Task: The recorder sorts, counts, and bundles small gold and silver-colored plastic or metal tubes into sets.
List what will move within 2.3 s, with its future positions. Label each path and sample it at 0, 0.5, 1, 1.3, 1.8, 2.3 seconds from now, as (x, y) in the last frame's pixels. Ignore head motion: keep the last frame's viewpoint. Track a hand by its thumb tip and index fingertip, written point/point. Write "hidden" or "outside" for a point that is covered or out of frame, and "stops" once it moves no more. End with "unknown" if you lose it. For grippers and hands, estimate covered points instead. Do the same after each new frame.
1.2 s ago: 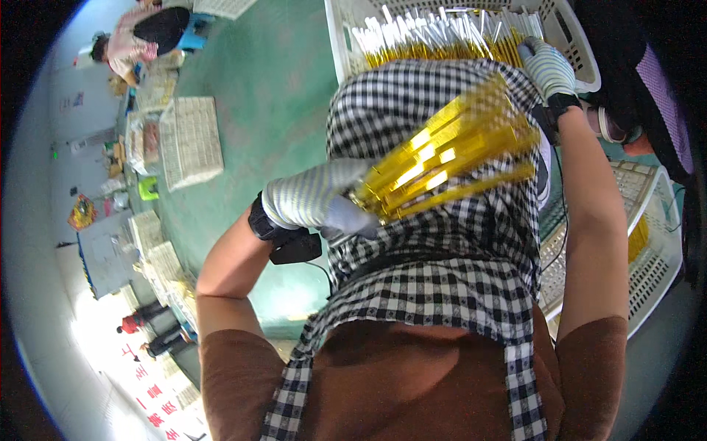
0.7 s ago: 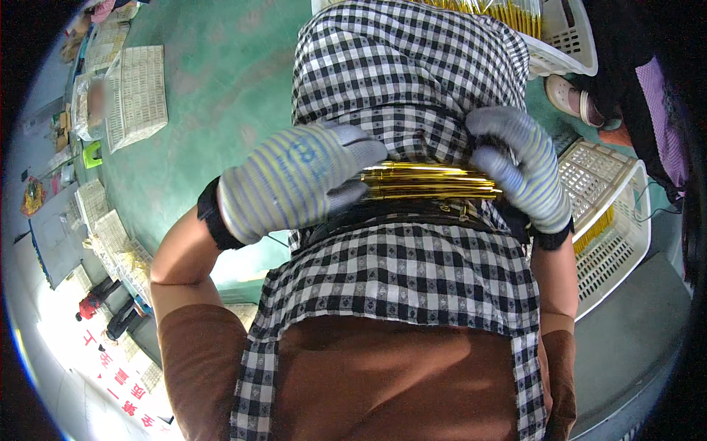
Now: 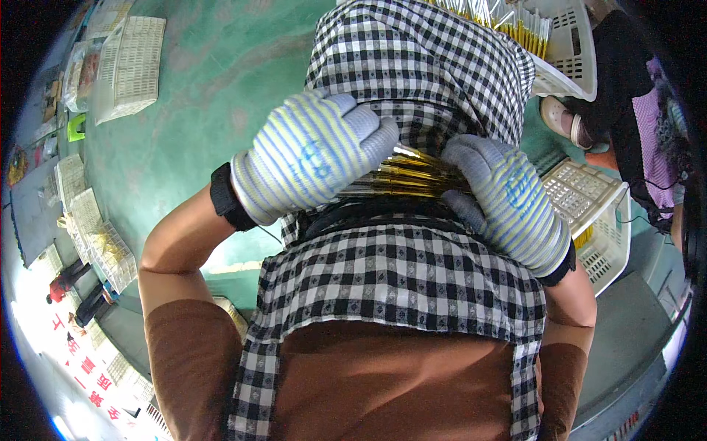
gold tube with white tip: (418, 155) (419, 191) (454, 136) (415, 130) (425, 127) (425, 127)
gold tube with white tip: hidden hidden hidden hidden (415, 165) (436, 185)
left hand: (360, 153)/(388, 129) (367, 192)/(378, 161) (330, 156)/(332, 131) (342, 188)/(371, 164) (345, 176)/(375, 148) (364, 186)/(351, 172)
right hand: (456, 190)/(457, 163) (444, 203)/(441, 187) (474, 152)/(469, 123) (443, 162)/(440, 138) (444, 180)/(446, 163) (487, 178)/(481, 161)

